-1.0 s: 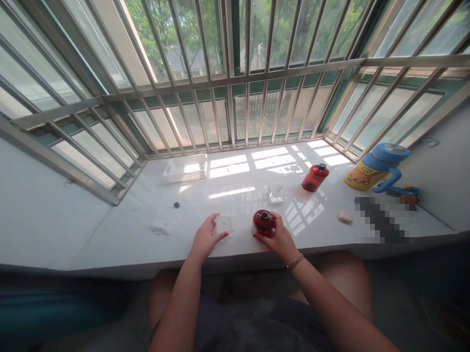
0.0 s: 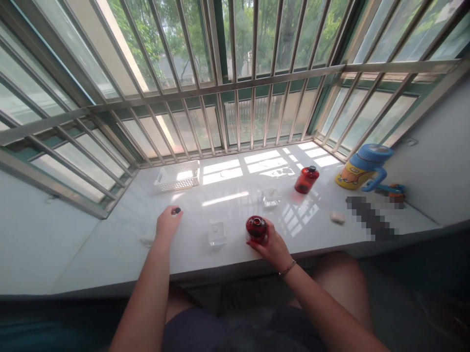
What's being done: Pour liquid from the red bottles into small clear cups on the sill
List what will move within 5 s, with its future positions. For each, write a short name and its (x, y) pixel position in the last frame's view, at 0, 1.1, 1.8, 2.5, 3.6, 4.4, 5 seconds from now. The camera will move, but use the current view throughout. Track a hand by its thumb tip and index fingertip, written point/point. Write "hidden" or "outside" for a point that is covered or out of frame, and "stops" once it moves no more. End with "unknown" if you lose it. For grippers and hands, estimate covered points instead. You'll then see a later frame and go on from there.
small black bottle cap: (177, 210) (260, 221) stops
left hand: (181, 211)/(179, 209) (259, 225)/(265, 219) (258, 229)/(258, 207) (260, 227)/(257, 210) (269, 229)/(258, 204) stops

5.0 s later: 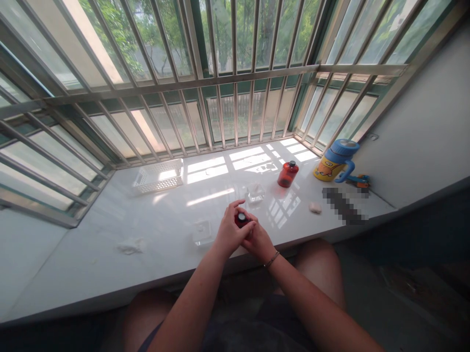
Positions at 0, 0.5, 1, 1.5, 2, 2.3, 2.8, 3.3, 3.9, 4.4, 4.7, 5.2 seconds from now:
white pump top with tube: (134, 248) (134, 248) (134, 248) (133, 247) (133, 246) (162, 222) (187, 223) (196, 228) stops
left hand: (251, 224)/(244, 202) (252, 223)/(245, 202) (255, 233)/(234, 195) (133, 235)/(121, 239) (132, 232)/(118, 231) (167, 220)/(154, 214) (193, 225)/(183, 218) (202, 231)/(193, 221) (210, 234)/(202, 223) stops

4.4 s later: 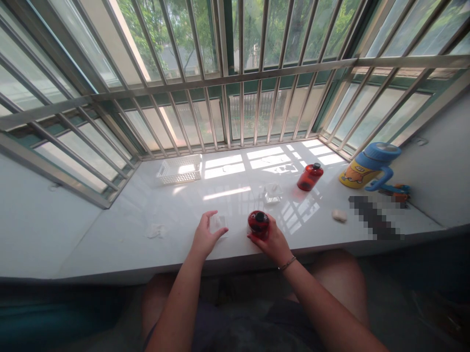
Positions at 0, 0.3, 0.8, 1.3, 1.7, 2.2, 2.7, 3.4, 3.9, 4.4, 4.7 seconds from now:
red bottle: (258, 224) (258, 224) (259, 224) (258, 224) (259, 224) (259, 225) (258, 225) (319, 196) (310, 200) stops
red bottle: (309, 178) (309, 178) (309, 178) (309, 178) (309, 178) (309, 178) (309, 178) (309, 178) (309, 178) (276, 183) (259, 185)
small clear square glass container: (218, 226) (218, 226) (218, 226) (218, 226) (218, 226) (218, 225) (218, 226) (283, 212) (292, 215) stops
small clear square glass container: (272, 195) (272, 195) (272, 195) (272, 195) (272, 195) (272, 195) (272, 195) (272, 195) (273, 190) (236, 191) (197, 203)
small black bottle cap: (260, 217) (260, 216) (260, 216) (260, 216) (260, 216) (260, 217) (261, 217) (319, 189) (324, 187) stops
white pump top with tube: (217, 221) (216, 220) (216, 221) (216, 220) (216, 221) (216, 220) (215, 221) (284, 205) (261, 173) stops
white pump top with tube: (274, 187) (274, 187) (274, 187) (274, 187) (274, 187) (274, 187) (274, 187) (274, 187) (274, 185) (236, 185) (195, 198)
left hand: (226, 228)/(217, 214) (226, 228)/(220, 216) (226, 228)/(218, 215) (226, 228)/(220, 219) (226, 228)/(217, 214) (225, 227)/(217, 216) (229, 229)/(222, 223) (297, 220)/(286, 209) (281, 196)/(266, 177) (243, 198)/(234, 180) (204, 207)/(192, 192)
right hand: (250, 235)/(263, 213) (250, 235)/(263, 214) (250, 235)/(263, 213) (251, 235)/(263, 214) (251, 235)/(263, 213) (251, 235)/(263, 214) (251, 235)/(263, 213) (302, 206)/(322, 191) (322, 176)/(330, 163) unknown

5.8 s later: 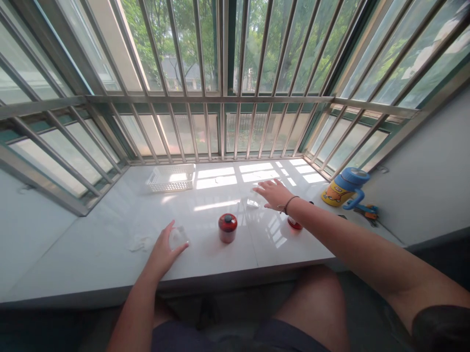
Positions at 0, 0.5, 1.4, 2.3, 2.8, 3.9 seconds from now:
red bottle: (296, 221) (289, 206) (289, 189) stops
red bottle: (228, 228) (228, 228) (226, 231) (259, 230) stops
small clear square glass container: (178, 238) (178, 238) (191, 234) (200, 230) stops
small black bottle cap: (228, 219) (228, 219) (228, 223) (262, 222) stops
white pump top with tube: (176, 233) (176, 233) (189, 230) (198, 225) stops
left hand: (185, 241)/(174, 221) (185, 241)/(175, 224) (197, 232)/(193, 224) (208, 226)/(195, 224) (209, 226)/(198, 221) (208, 226)/(198, 221)
right hand: (269, 207)/(256, 193) (293, 207)/(281, 197) (218, 229)/(221, 220) (251, 225)/(266, 221) (253, 225)/(265, 222) (258, 221)/(260, 218)

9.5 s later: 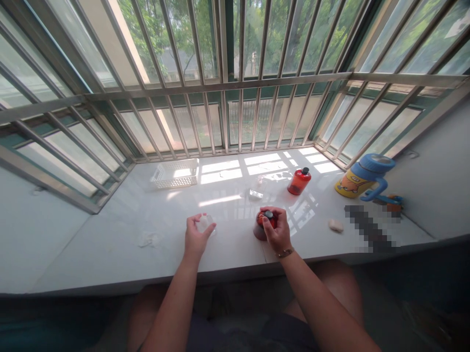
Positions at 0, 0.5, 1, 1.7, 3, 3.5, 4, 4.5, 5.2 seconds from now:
red bottle: (265, 224) (265, 224) (266, 224) (266, 226) (264, 233) (265, 230) (266, 229) (265, 226) (264, 226)
small black bottle cap: (269, 215) (269, 215) (269, 214) (269, 216) hidden (270, 216) (269, 214) (248, 200) (234, 210)
white pump top with tube: (204, 220) (202, 219) (198, 214) hidden (151, 242) stops
left hand: (212, 223)/(200, 219) (210, 223)/(205, 216) (207, 217)/(202, 212) (162, 231)/(166, 223) (261, 223)/(274, 215) (269, 220)/(272, 214) (271, 218)/(269, 215) (245, 197)/(247, 199) (233, 210)/(231, 201)
right hand: (264, 219)/(269, 213) (264, 218)/(268, 212) (264, 218)/(268, 212) (264, 219)/(269, 213) (269, 218)/(262, 213) (273, 219)/(263, 213) (275, 219)/(262, 214) (273, 216)/(262, 212) (272, 217)/(262, 212)

